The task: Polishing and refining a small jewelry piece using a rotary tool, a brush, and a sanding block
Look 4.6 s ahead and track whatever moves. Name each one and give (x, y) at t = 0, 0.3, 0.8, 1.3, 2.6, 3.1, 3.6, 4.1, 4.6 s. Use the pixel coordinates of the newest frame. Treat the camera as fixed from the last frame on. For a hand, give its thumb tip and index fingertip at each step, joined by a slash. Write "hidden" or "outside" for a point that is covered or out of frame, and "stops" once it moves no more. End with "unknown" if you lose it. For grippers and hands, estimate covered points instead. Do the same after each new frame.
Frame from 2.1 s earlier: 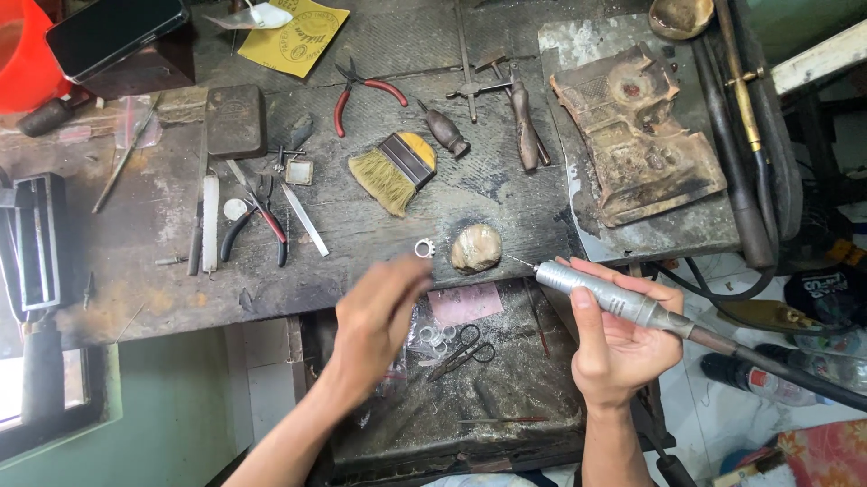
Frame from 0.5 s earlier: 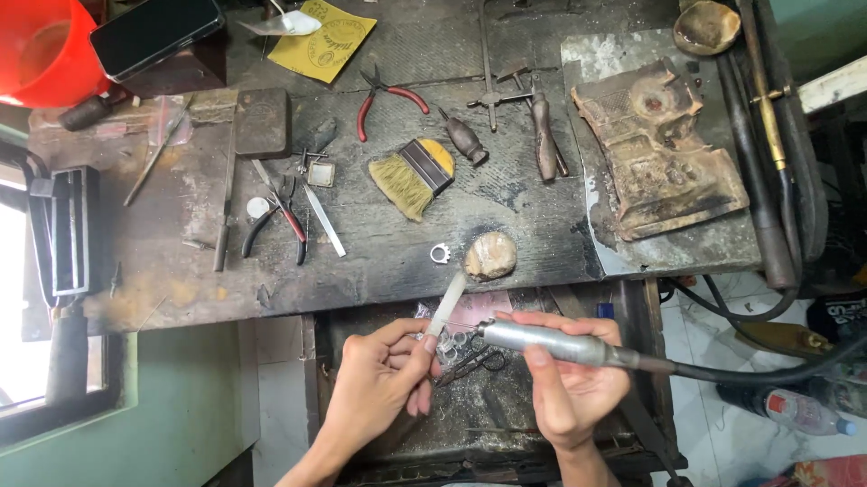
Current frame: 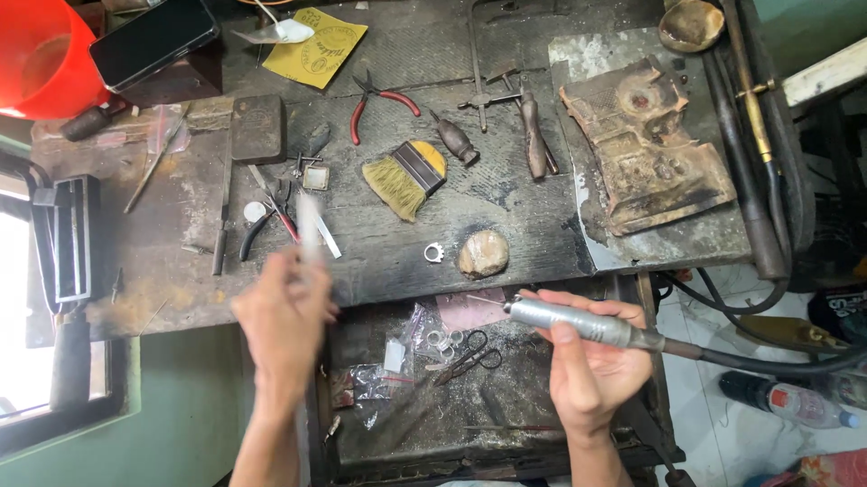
silver rotary tool handpiece: (580, 323) (616, 310) (623, 250) (591, 258) (575, 264) (575, 263) (604, 271) (605, 270) (610, 268)
silver ring: (433, 253) (433, 253) (487, 226) (493, 227) (497, 224) (498, 226) (497, 226) (482, 214) (479, 217)
white sanding stick: (309, 230) (271, 221) stops
left hand: (320, 263)/(310, 256) (317, 248)/(314, 232) (486, 232)/(492, 206) (486, 233)/(486, 235) (483, 226)/(483, 234) (484, 227)/(482, 234) (488, 229)/(489, 221) (476, 217)/(483, 204) (470, 215)/(483, 209)
right hand: (557, 331)/(589, 308) (592, 312)/(638, 295) (602, 248)/(636, 239) (564, 260)/(598, 247) (536, 257)/(564, 241) (533, 257)/(560, 238) (567, 263)/(596, 251) (569, 266)/(605, 255) (579, 265)/(618, 257)

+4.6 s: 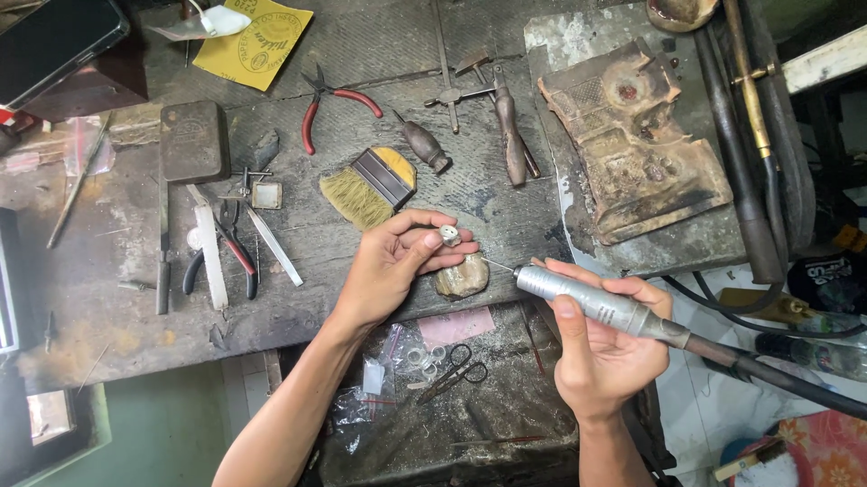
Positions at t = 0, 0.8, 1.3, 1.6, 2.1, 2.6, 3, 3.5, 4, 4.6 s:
silver rotary tool handpiece: (596, 303) (572, 296) (569, 297) (559, 302) (553, 310) (574, 319) (584, 314) (600, 308) (593, 296) (571, 295)
silver ring: (450, 235) (468, 249) (469, 250) (469, 249) (469, 249) (467, 250) (460, 245) (441, 231) (458, 245) (469, 249)
left hand: (439, 234)/(454, 226) (459, 252)/(446, 262) (453, 247)/(443, 262) (451, 250)/(443, 262) (451, 253)/(447, 262) (457, 254)/(450, 260) (456, 256)/(457, 230) (429, 232)/(445, 215) (454, 252)/(472, 230) (454, 250)/(442, 262)
right hand: (561, 300)/(604, 289) (542, 291)/(578, 281) (537, 292)/(574, 280) (515, 296)/(545, 280) (509, 300)/(535, 284) (528, 307)/(562, 294) (545, 306)/(577, 291) (569, 298)/(609, 290) (570, 297)/(598, 285) (540, 292)/(577, 282)

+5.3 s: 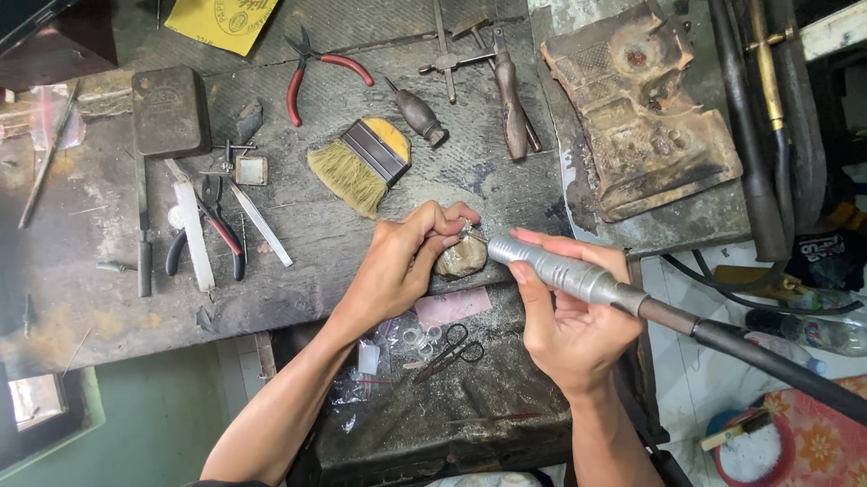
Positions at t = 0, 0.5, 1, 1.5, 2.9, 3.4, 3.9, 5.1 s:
silver rotary tool handpiece: (561, 272) (561, 269) (587, 281) (576, 280) stops
right hand: (519, 267)/(551, 249) (516, 264)/(545, 244) (542, 273)/(581, 256) (537, 274)/(575, 261) (543, 271)/(577, 261) (542, 272)/(576, 262) (525, 269)/(567, 258) (524, 268)/(560, 257)

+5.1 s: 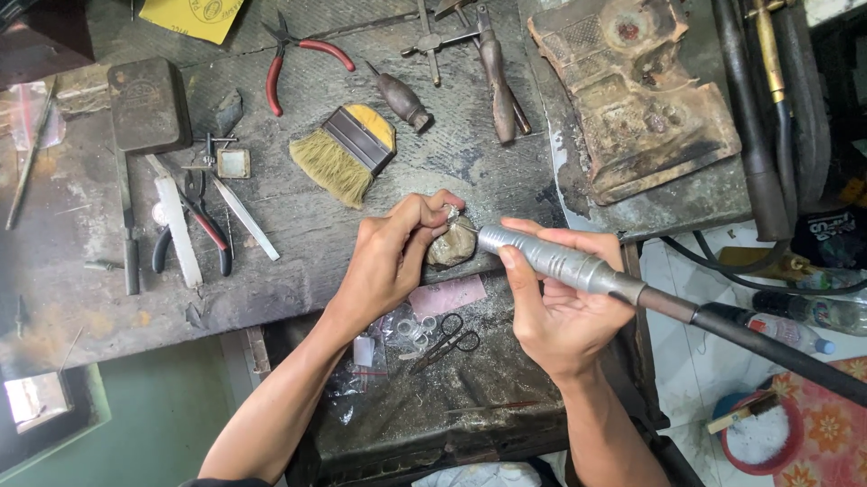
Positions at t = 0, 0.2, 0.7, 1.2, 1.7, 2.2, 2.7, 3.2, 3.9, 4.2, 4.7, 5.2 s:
silver rotary tool handpiece: (555, 262) (554, 266) (553, 265) (586, 273) (607, 266) (600, 266) (587, 263) (563, 260) (554, 265) stops
left hand: (430, 223)/(433, 229) (430, 221)/(431, 230) (429, 224)/(430, 230) (439, 220)/(431, 228) (441, 225)/(446, 184) (439, 224)/(435, 186) (442, 224)/(448, 203) (441, 220)/(431, 230) stops
right hand: (508, 254)/(544, 241) (508, 254)/(541, 241) (502, 255)/(535, 236) (534, 259)/(579, 243) (570, 257)/(622, 249) (568, 260)/(620, 246) (562, 262)/(606, 248) (531, 258)/(565, 244) (509, 257)/(541, 242) (509, 257)/(541, 241) (507, 258)/(537, 243) (503, 258)/(532, 240)

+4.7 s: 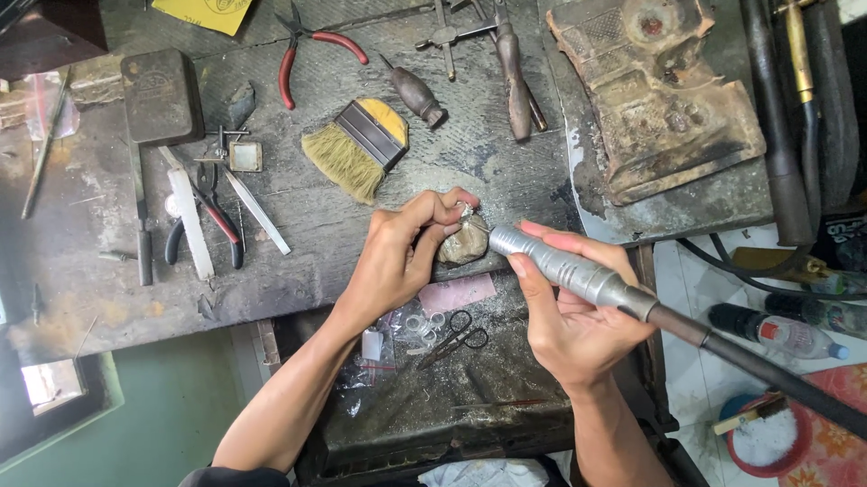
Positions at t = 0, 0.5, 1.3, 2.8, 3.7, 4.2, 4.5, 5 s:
silver rotary tool handpiece: (568, 271) (566, 270) (602, 282) (583, 271) (566, 268) (610, 280) (622, 277) (621, 275)
silver ring: (466, 210) (465, 212) (452, 210) (467, 211) (468, 213) (460, 212) (433, 198) (430, 198)
left hand: (447, 219)/(446, 228) (450, 220)/(447, 230) (453, 223)/(449, 194) (455, 218)/(456, 223) (451, 219)/(450, 228) (460, 225)/(468, 187) (434, 212)/(436, 181) (423, 206)/(433, 181)
right hand: (520, 259)/(552, 244) (516, 258)/(546, 241) (559, 273)/(594, 256) (546, 267)/(585, 257) (518, 262)/(558, 249) (566, 270)/(609, 259) (582, 268)/(620, 259) (584, 267)/(623, 255)

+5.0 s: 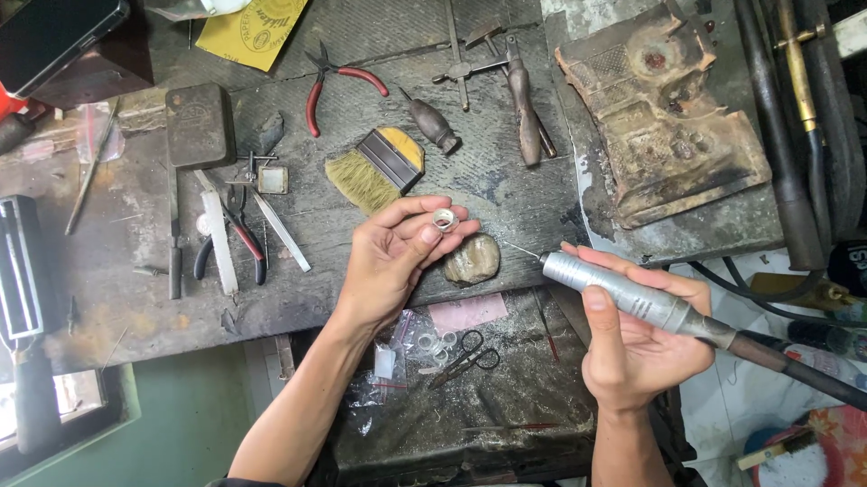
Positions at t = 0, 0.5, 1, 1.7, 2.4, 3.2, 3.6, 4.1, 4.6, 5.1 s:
silver rotary tool handpiece: (630, 298) (654, 252) (623, 299) (615, 329) (566, 353) (720, 125) (637, 141) stops
silver ring: (444, 221) (447, 231) (416, 277) (391, 282) stops
wide brush with yellow handle: (375, 168) (375, 168) (375, 168) (375, 168) (375, 168) (375, 168) (375, 168) (379, 176) (347, 124) (525, 220)
left hand: (438, 229)/(447, 205) (452, 253)/(437, 204) (425, 294)/(390, 242) (399, 302)/(375, 250) (483, 383)/(488, 376) (438, 395)/(442, 411) (479, 441)/(489, 386) (437, 393)/(476, 387) (467, 410)/(476, 366) (466, 399)/(475, 363)
right hand: (592, 289)/(630, 277) (628, 248)/(649, 237) (601, 311)/(623, 277) (598, 345)/(617, 315) (556, 379)/(566, 335) (804, 146)/(768, 131) (455, 172)/(466, 114) (379, 126)/(371, 97) (393, 104)/(330, 122) (563, 220)/(516, 241)

